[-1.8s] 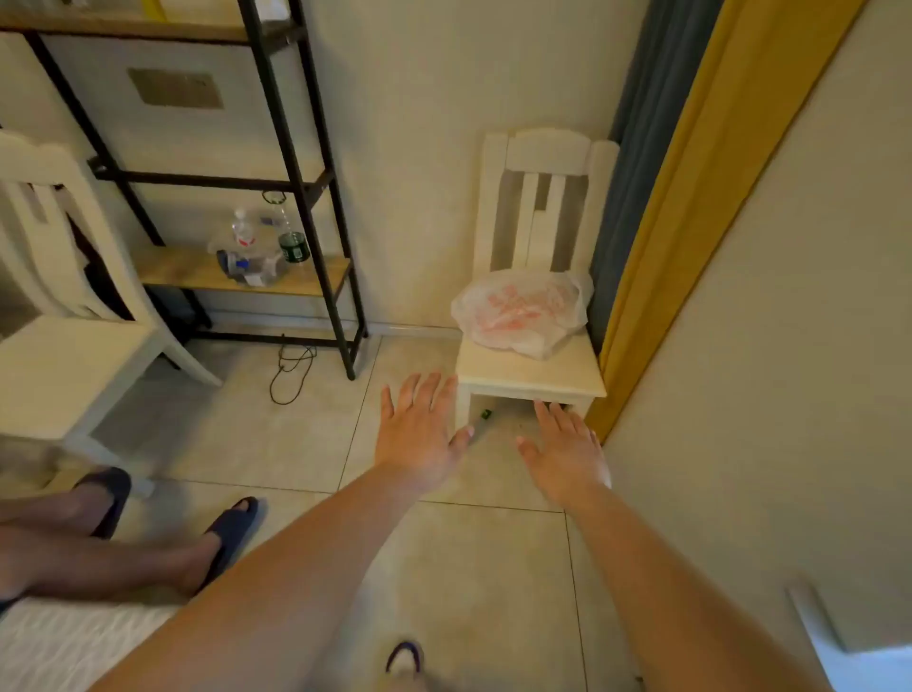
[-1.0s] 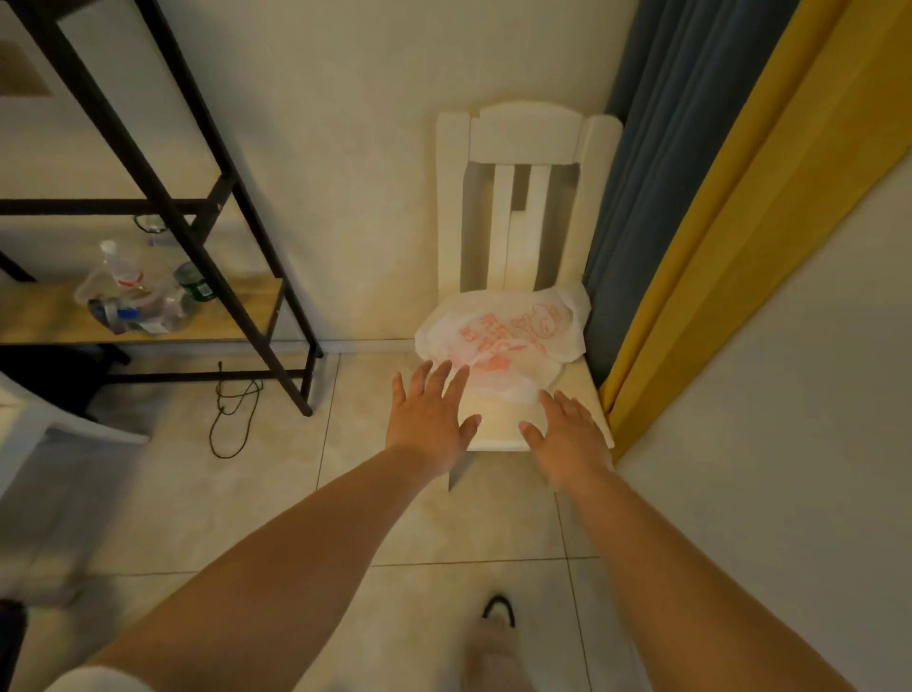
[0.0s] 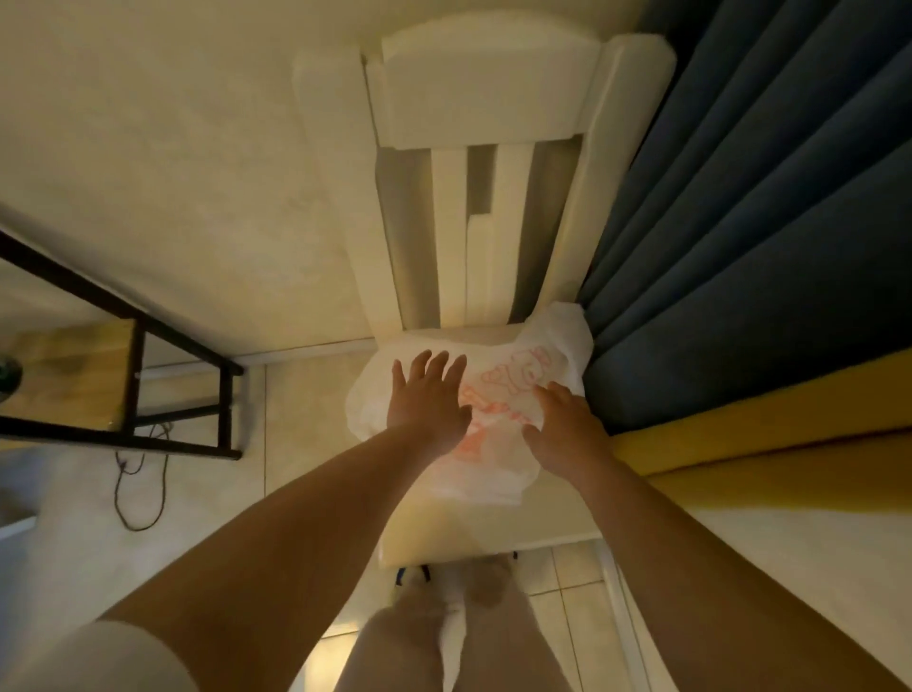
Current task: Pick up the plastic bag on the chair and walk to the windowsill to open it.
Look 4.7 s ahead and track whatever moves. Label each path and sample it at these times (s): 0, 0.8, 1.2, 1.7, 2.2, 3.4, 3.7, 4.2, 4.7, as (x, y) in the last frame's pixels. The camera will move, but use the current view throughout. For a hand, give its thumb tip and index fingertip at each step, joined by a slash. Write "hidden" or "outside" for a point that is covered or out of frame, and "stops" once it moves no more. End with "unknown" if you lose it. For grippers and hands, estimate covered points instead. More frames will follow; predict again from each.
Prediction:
white plastic bag with red print: (487, 402) (503, 398) (482, 390) (467, 428) (543, 574) outside outside hidden hidden
left hand: (471, 395)/(461, 345) (490, 347)/(492, 353) (415, 345)/(411, 352) (461, 410)/(468, 332) (493, 607)/(483, 545) outside outside unknown
right hand: (524, 415)/(532, 374) (568, 346)/(574, 338) (585, 325)/(589, 324) (556, 341)/(550, 334) (674, 448)/(676, 435) outside outside unknown

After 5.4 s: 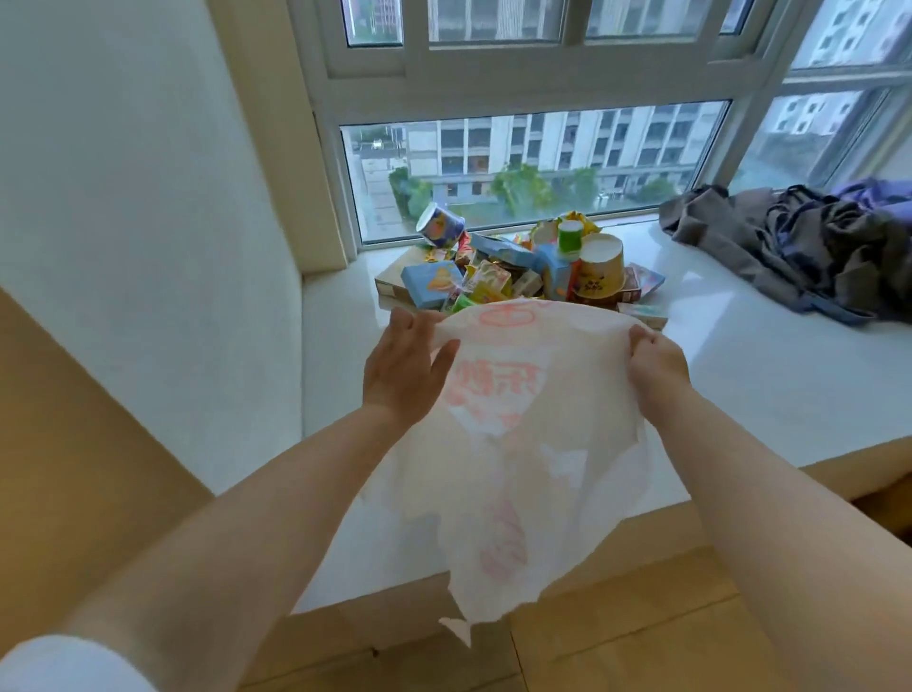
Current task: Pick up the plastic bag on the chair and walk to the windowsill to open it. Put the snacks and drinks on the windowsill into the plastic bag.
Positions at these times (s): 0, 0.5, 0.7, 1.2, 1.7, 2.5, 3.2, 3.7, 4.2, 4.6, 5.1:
white plastic bag with red print: (516, 449) (528, 444) (531, 445) (527, 472) (520, 525) (521, 502) stops
green instant noodle cup: (462, 305) (462, 305) (462, 305) (462, 305) (462, 305) (478, 322) (474, 324) (498, 339) (491, 447) (496, 459) (477, 482)
white and green milk carton: (533, 333) (533, 333) (533, 333) (533, 333) (533, 333) (519, 337) (536, 330) (556, 310) (558, 405) (543, 431) (538, 443)
yellow-green snack packet: hidden hidden hidden hidden hidden hidden (526, 317) (526, 295) (530, 388) (530, 410) (551, 424)
left hand: (451, 337)/(435, 316) (495, 306)/(477, 318) (503, 309)/(480, 313) (470, 344)/(483, 327) (480, 433)/(483, 422) (503, 328)/(468, 294) (494, 328)/(467, 290) (510, 331)/(481, 286) (502, 440)/(498, 385) (529, 421)/(515, 402) (479, 345)/(465, 334)
right hand: (633, 329)/(622, 332) (540, 344)/(578, 287) (611, 366)/(586, 327) (554, 374)/(548, 354) (540, 433)/(524, 414) (525, 340)/(514, 298) (532, 330)/(541, 318) (542, 300)/(545, 293) (548, 399)/(547, 389) (543, 427)/(543, 403) (521, 342)/(508, 333)

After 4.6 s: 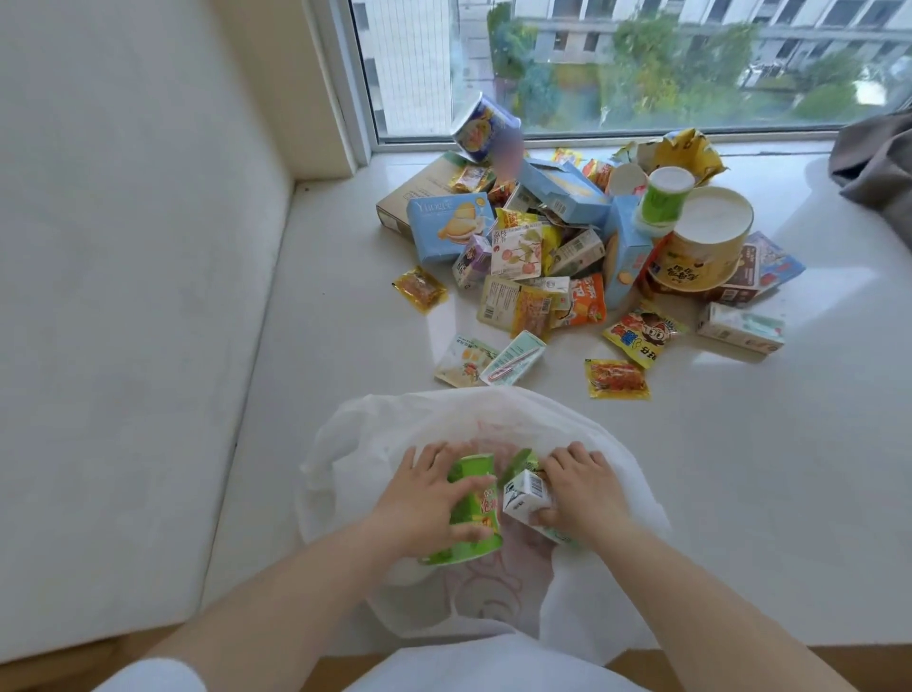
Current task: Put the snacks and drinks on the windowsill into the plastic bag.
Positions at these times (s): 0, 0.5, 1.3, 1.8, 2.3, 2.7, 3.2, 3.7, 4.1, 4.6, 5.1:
green instant noodle cup: (465, 509) (439, 526) stops
white and green milk carton: (532, 501) (530, 525) stops
yellow-green snack packet: (522, 465) (550, 494) stops
white and green milk carton: (513, 360) (511, 356) (507, 362) (503, 336) (502, 349) (533, 343) (541, 328) (529, 326) (520, 324) (528, 333) (568, 362)
pale green snack pouch: (465, 361) (476, 349) (472, 340) (443, 301) (457, 318) (453, 307) (503, 319) (471, 311) (458, 324) (451, 325) (474, 399)
small yellow snack packet: (419, 288) (419, 288) (419, 288) (411, 279) (441, 281) (449, 271) (475, 281) (434, 287) (419, 293) (412, 290) (447, 359)
white lychee tea sachet: (516, 251) (516, 251) (516, 251) (516, 251) (516, 251) (516, 251) (517, 273) (486, 280) (469, 291) (466, 296) (497, 372)
beige flat snack packet: (500, 301) (500, 301) (500, 301) (499, 294) (495, 313) (524, 310) hidden hidden hidden (529, 297) (538, 327)
white and green milk carton: (549, 288) (549, 288) (549, 288) (549, 288) (549, 288) (549, 288) (558, 283) (521, 291) (521, 290) hidden hidden
left hand: (494, 530)/(494, 469) (473, 356)/(460, 330) (473, 342)/(461, 343) (440, 289)/(416, 290) (459, 305)/(442, 302) (452, 295)/(437, 292) (506, 310)/(499, 313) (473, 301)/(468, 300) (457, 307)/(453, 314) (450, 309)/(446, 310) (463, 389)/(468, 378)
right hand: (526, 510)/(541, 465) (535, 365)/(522, 344) (524, 378)/(533, 349) (510, 342)/(513, 311) (524, 356)/(526, 336) (548, 362)/(554, 331) (540, 330)/(547, 268) (538, 333)/(531, 265) (520, 336)/(527, 279) (515, 324)/(532, 311) (548, 361)/(548, 337)

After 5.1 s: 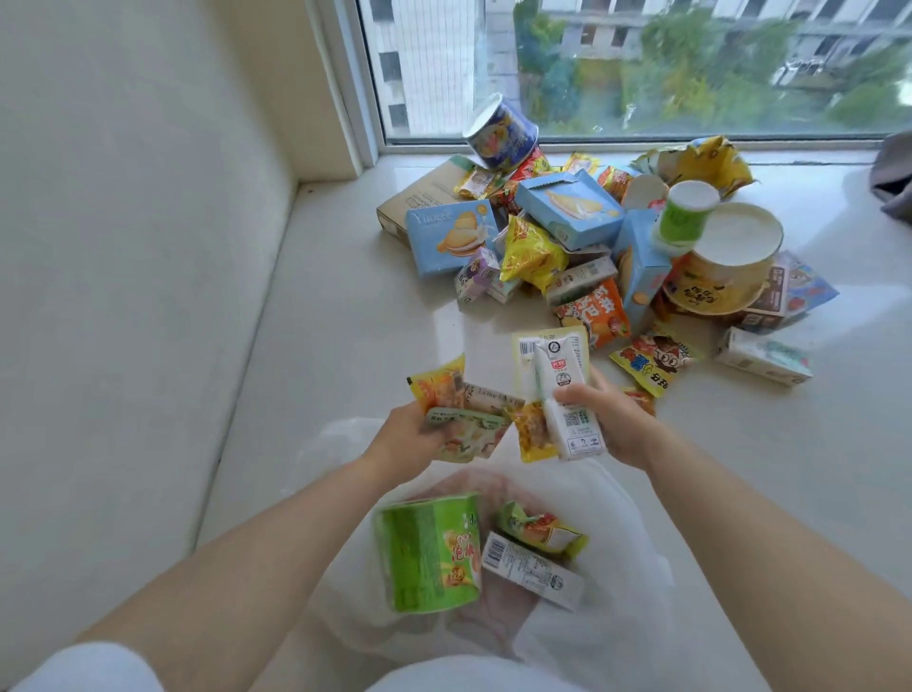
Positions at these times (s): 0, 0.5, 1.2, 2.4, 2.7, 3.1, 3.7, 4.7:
white plastic bag with red print: (492, 556) (492, 556) (499, 554) (486, 536) (483, 542) (520, 560) stops
white and green milk carton: (570, 397) (543, 497) (538, 493) (493, 480) (497, 507) stops
pale green snack pouch: (466, 432) (446, 453) (420, 481) stops
small yellow snack packet: (439, 385) (422, 495) (457, 480) hidden hidden hidden hidden hidden
beige flat snack packet: (539, 357) (522, 439) (503, 444) (478, 438) (486, 451) (509, 439) stops
white and green milk carton: hidden hidden (506, 423) hidden hidden (544, 434) stops
orange snack bag: (594, 315) (594, 315) (594, 315) (594, 315) (594, 315) (594, 315) (594, 319) (580, 355)
white drink carton with barcode: (580, 280) (580, 280) (580, 280) (580, 280) (580, 280) (580, 280) (580, 280) (567, 303)
yellow cartoon snack packet: (654, 358) (654, 358) (654, 358) (654, 358) (654, 358) (654, 358) (658, 350) (631, 375)
small orange snack packet with yellow edges: (638, 401) (638, 401) (638, 401) (638, 401) (638, 401) (638, 401) (615, 405) (622, 391)
left hand: (454, 420)/(461, 407) (392, 493)/(419, 481) (402, 449)/(411, 449) (389, 430)/(421, 366) (417, 425)/(430, 356) (476, 394)/(486, 386) (588, 336)/(584, 300) (587, 361)/(565, 327)
right hand: (547, 396)/(549, 368) (525, 509)/(522, 447) (523, 502)/(514, 413) (488, 501)/(486, 419) (488, 482)/(510, 432) (590, 435)/(587, 430) (609, 412)/(635, 343) (641, 378)/(651, 361)

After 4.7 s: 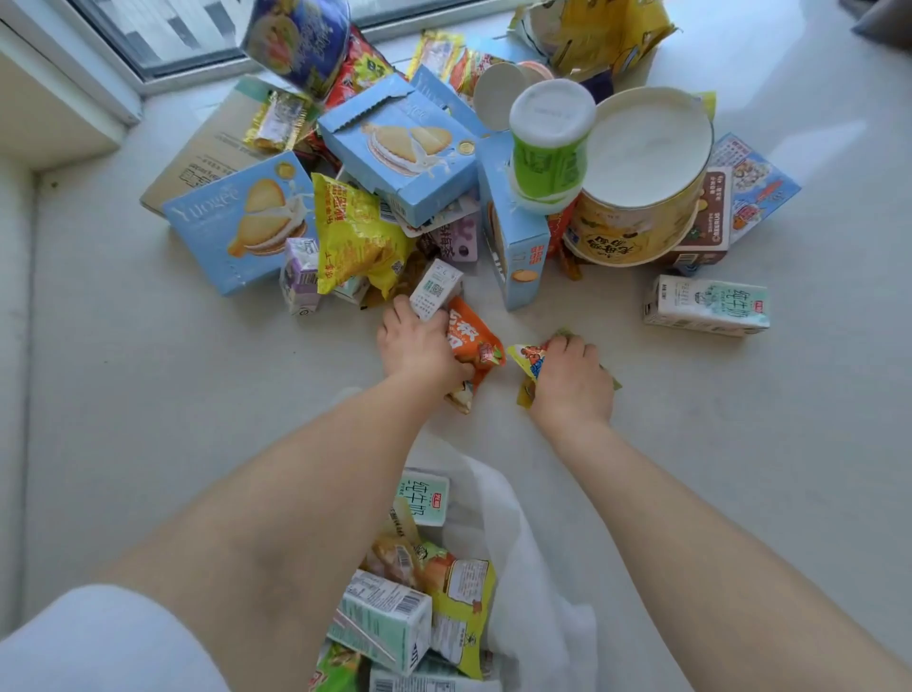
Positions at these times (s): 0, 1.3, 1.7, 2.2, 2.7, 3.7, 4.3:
orange snack bag: (472, 350) (467, 367) (451, 367) (365, 428) (346, 654) (294, 630) (294, 630)
white drink carton with barcode: (435, 290) (423, 303) (408, 310) (266, 352) (293, 606) (216, 624) (216, 624)
yellow cartoon snack packet: (539, 364) (532, 298) (550, 347) (526, 459) (381, 660) (384, 598) (384, 598)
small orange snack packet with yellow edges: (527, 394) hidden hidden (520, 459) (497, 518) (465, 601) (465, 601)
left hand: (475, 367)/(441, 321) (468, 379)/(432, 327) (455, 376)/(419, 322) (367, 464)/(315, 379) outside/(324, 584) (268, 400)/(258, 350) (363, 233)/(311, 226)
right hand: (548, 374)/(558, 345) (529, 316)/(539, 284) (542, 357)/(557, 340) (480, 505)/(486, 483) outside/(366, 636) (398, 391)/(416, 349) (402, 182)/(443, 230)

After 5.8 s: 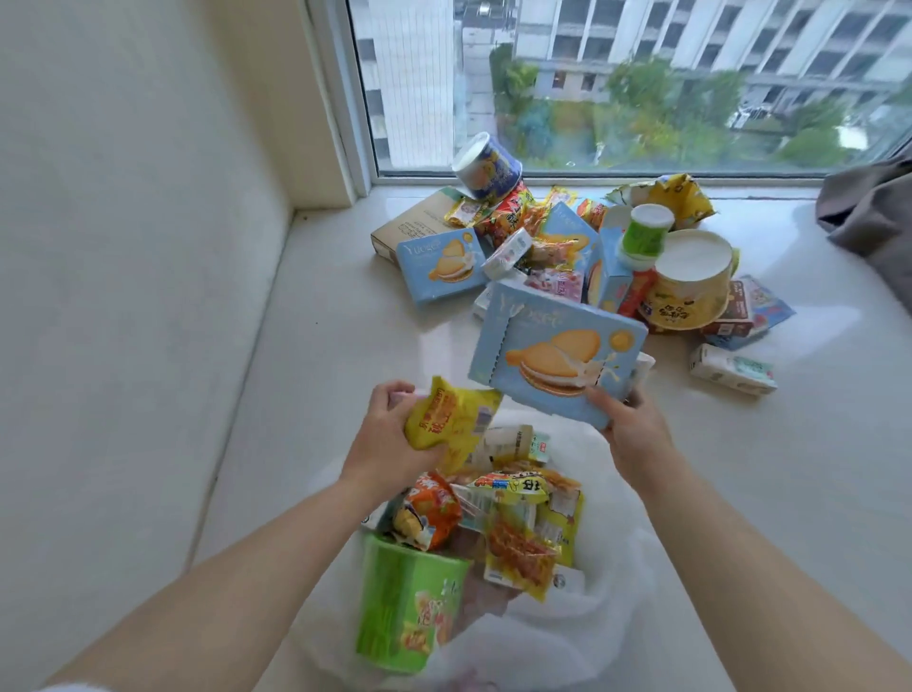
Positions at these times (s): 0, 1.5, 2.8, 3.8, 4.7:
white plastic bag with red print: (477, 559) (477, 559) (498, 568) (470, 538) (533, 535)
yellow potato chip bag: (452, 419) (416, 536) stops
small purple drink carton: (400, 399) (415, 493) (415, 493) (415, 493) hidden
light blue biscuit box: (557, 354) (506, 503) (525, 530) stops
left hand: (449, 441)/(438, 406) (484, 462)/(482, 427) (378, 463)/(382, 465) (285, 398)/(286, 402) (526, 349)/(525, 315)
right hand: (583, 387)/(590, 367) (575, 463)/(577, 451) (638, 475)/(633, 484) (694, 440)/(680, 450) (640, 352)/(637, 351)

